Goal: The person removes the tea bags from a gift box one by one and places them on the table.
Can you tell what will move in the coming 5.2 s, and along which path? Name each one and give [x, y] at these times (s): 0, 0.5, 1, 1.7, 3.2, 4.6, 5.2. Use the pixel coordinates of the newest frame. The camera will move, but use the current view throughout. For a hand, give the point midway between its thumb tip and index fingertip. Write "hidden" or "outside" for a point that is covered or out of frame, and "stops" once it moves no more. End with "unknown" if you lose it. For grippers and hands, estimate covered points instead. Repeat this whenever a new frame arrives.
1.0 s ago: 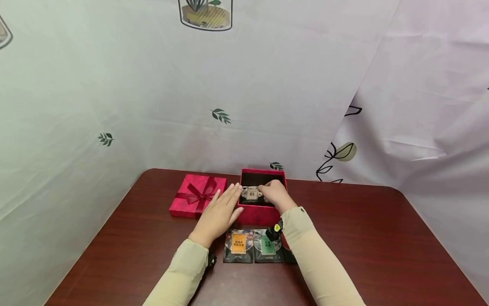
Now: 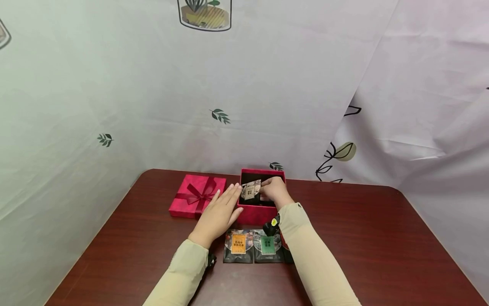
beige and black tea bag: [251, 192] [253, 187] [263, 187] [281, 185] [303, 200] [303, 206] [303, 206]
right hand: [256, 188] [258, 184] [270, 184] [292, 185] [313, 199] [306, 196] [285, 187]

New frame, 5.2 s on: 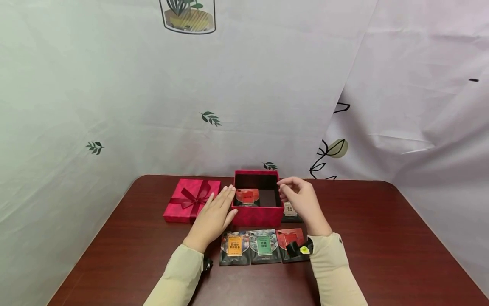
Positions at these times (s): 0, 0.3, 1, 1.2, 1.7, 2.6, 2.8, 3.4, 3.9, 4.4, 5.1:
red and black tea bag: [248, 197] [248, 197] [248, 197] [248, 197] [245, 198] [246, 196] [246, 195] [244, 193] [244, 189] [245, 186] [260, 181]
right hand: [278, 186] [263, 192] [252, 186] [251, 188] [250, 196] [252, 193] [251, 191] [248, 192] [248, 189] [250, 185] [270, 182]

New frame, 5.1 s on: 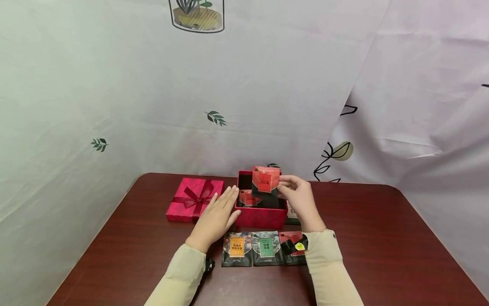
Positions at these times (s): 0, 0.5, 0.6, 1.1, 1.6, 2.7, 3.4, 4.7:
red and black tea bag: [265, 182] [285, 181] [289, 181] [306, 185] [319, 193] [319, 210] stops
right hand: [275, 183] [297, 182] [301, 182] [319, 184] [330, 190] [330, 208] [329, 204] [270, 189]

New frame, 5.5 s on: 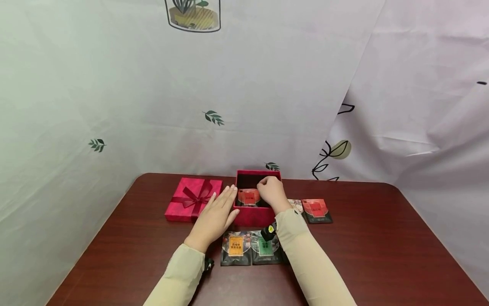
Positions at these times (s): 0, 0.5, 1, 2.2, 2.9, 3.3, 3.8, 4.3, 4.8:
red and black tea bag: [248, 197] [248, 197] [247, 197] [247, 193] [249, 187] [253, 186] [269, 185] [289, 189] [304, 197]
right hand: [256, 187] [256, 192] [254, 192] [250, 190] [253, 184] [260, 184] [280, 182] [302, 187] [318, 194]

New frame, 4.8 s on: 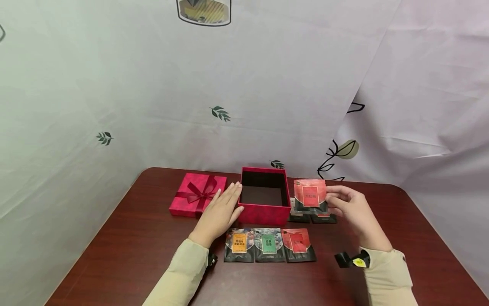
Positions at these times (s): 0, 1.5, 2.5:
red and black tea bag: [310, 196] [330, 236] [329, 243]
right hand: [324, 194] [340, 235] [341, 243]

